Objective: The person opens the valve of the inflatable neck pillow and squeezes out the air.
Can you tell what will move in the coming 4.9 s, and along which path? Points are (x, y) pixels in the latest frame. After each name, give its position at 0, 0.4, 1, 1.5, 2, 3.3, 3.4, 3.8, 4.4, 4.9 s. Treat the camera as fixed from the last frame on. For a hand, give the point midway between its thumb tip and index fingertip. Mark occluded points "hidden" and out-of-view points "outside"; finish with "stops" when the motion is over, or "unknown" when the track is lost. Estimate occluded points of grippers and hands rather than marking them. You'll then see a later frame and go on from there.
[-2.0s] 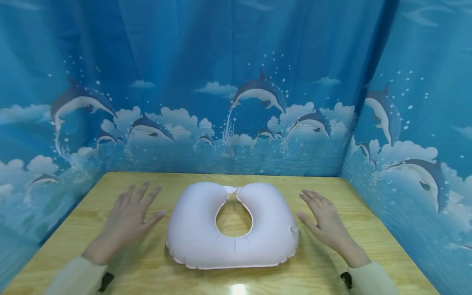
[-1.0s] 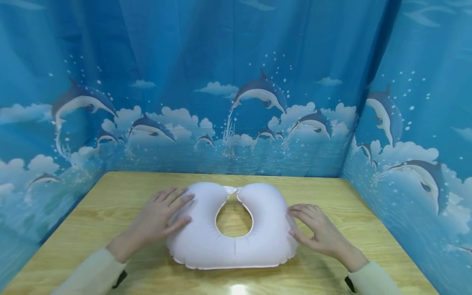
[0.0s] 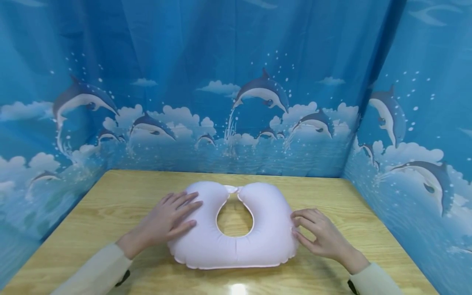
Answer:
right hand: (293, 231) (294, 229) (294, 225) (293, 224) (293, 225) (296, 225) (296, 225) (296, 224) (296, 221) (290, 226)

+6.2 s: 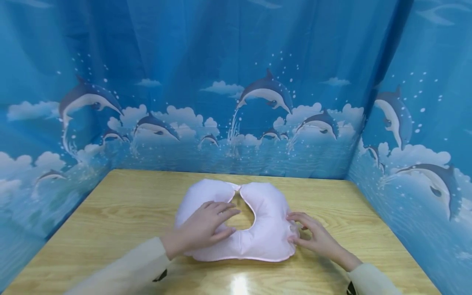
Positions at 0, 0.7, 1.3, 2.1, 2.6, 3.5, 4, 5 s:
left hand: (237, 220) (273, 231) (274, 232) (270, 234) (269, 235) (267, 237) stops
right hand: (288, 230) (287, 232) (287, 233) (285, 234) (284, 234) (282, 236) stops

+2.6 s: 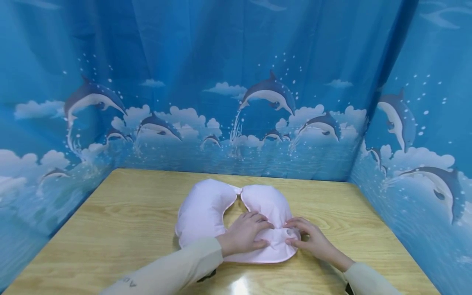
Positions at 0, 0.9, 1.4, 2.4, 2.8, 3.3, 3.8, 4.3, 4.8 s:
left hand: (271, 236) (269, 238) (268, 239) (266, 240) (266, 241) (266, 240) (264, 238) (252, 227) (223, 210)
right hand: (286, 235) (283, 237) (282, 237) (281, 239) (282, 240) (281, 239) (278, 233) stops

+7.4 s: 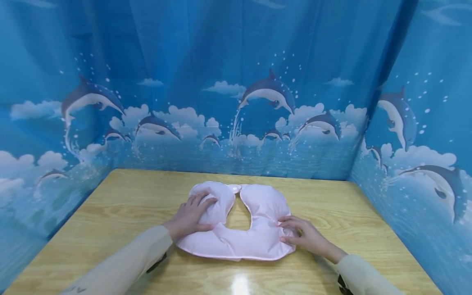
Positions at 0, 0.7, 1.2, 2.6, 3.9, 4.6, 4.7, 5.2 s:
left hand: (215, 213) (216, 214) (217, 212) (222, 215) (263, 207) unknown

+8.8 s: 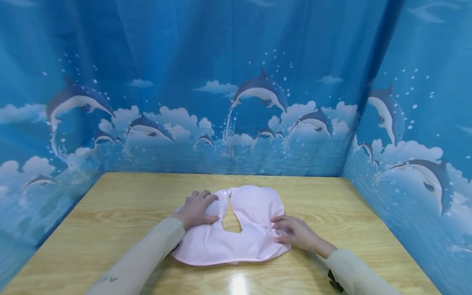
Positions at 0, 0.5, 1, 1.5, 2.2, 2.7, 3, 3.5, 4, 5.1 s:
left hand: (218, 209) (219, 212) (215, 221) (211, 231) (215, 224) (211, 223) (211, 224) (207, 233) (202, 244) (209, 225)

